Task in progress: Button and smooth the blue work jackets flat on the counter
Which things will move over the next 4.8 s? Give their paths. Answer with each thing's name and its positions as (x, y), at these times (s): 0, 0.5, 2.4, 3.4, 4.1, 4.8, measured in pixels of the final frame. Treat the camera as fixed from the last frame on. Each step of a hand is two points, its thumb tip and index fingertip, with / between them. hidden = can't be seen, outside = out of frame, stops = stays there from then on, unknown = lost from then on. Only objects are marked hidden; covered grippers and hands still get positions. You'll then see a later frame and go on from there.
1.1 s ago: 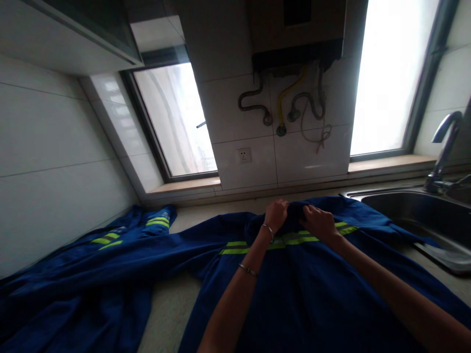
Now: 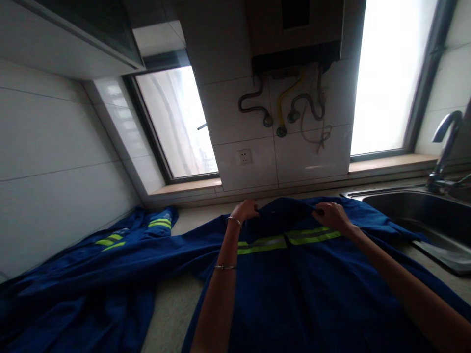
blue work jacket with reflective stripes: (291, 274) (291, 273) (288, 264) stops
left hand: (258, 215)/(257, 214) (264, 200)/(265, 202) (262, 210)/(263, 207) (274, 208)/(277, 215) (275, 219)/(274, 219) (283, 225)/(271, 214)
right hand: (314, 211)/(321, 217) (260, 227)/(264, 225) (285, 197)/(282, 196) (284, 216)/(282, 221) (310, 204)/(310, 201) (259, 199)/(262, 200)

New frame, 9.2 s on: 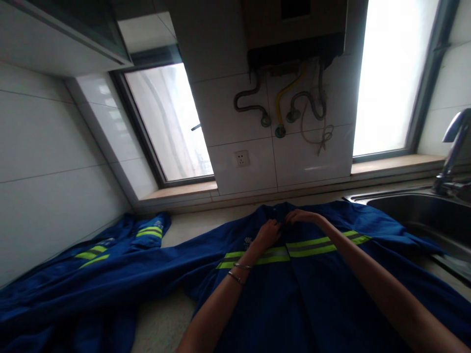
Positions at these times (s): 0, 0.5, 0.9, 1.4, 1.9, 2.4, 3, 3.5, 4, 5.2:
right hand: (290, 223)/(287, 225) (288, 224)/(287, 225) (289, 213)/(287, 211) (289, 225)/(289, 214) (296, 218)/(293, 215) (291, 220)/(289, 215) (294, 201)/(291, 199) unknown

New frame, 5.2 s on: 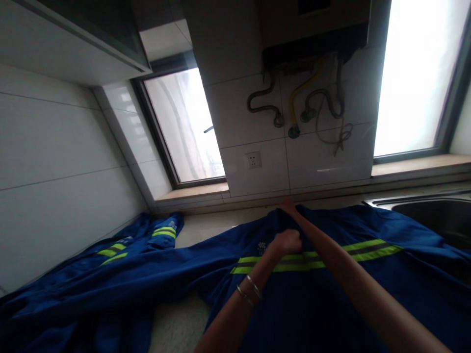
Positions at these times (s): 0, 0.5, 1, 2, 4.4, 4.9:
blue work jacket with reflective stripes: (308, 284) (307, 286) (306, 286) (309, 286) outside (328, 339)
left hand: (300, 247)/(298, 240) (275, 229)/(277, 226) (277, 239)/(278, 237) (275, 235)/(273, 222) (103, 198)/(99, 197) (228, 313)/(233, 264)
right hand: (279, 204)/(281, 207) (277, 206)/(278, 208) (275, 209)/(277, 207) (297, 230)/(304, 219) outside outside

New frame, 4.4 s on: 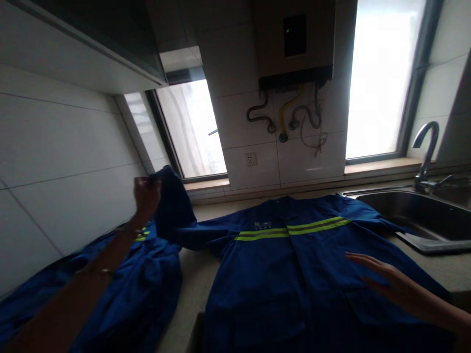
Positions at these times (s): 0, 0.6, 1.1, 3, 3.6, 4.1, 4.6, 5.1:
blue work jacket with reflective stripes: (293, 263) (294, 265) (292, 266) (296, 270) (295, 269) (295, 271) (295, 262) (289, 251)
left hand: (161, 180)/(154, 180) (235, 251)/(237, 226) (205, 260)/(213, 249) (242, 259)/(248, 254) (230, 259)/(238, 243) (214, 261)/(221, 253) (211, 261)/(212, 261) (207, 261)/(211, 262)
right hand: (363, 280)/(347, 259) (352, 277)/(337, 260) (276, 245)/(278, 244) (346, 253)/(354, 258) (354, 249)/(357, 252) (347, 248)/(346, 239) (263, 212)/(264, 214) (226, 216)/(232, 213)

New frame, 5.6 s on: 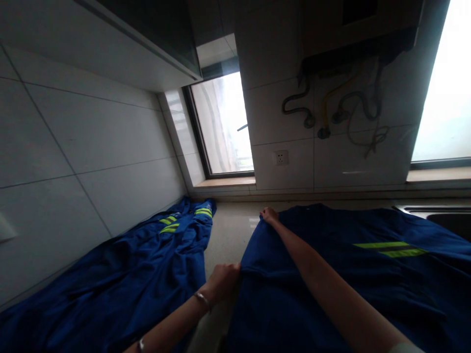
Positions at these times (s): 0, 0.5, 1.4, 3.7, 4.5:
blue work jacket with reflective stripes: (333, 277) (336, 288) (352, 294) (339, 292) (326, 273)
left hand: (237, 273)/(238, 273) (300, 277)/(295, 270) (395, 264)/(399, 254) (209, 217)/(207, 210) (299, 233)/(295, 223)

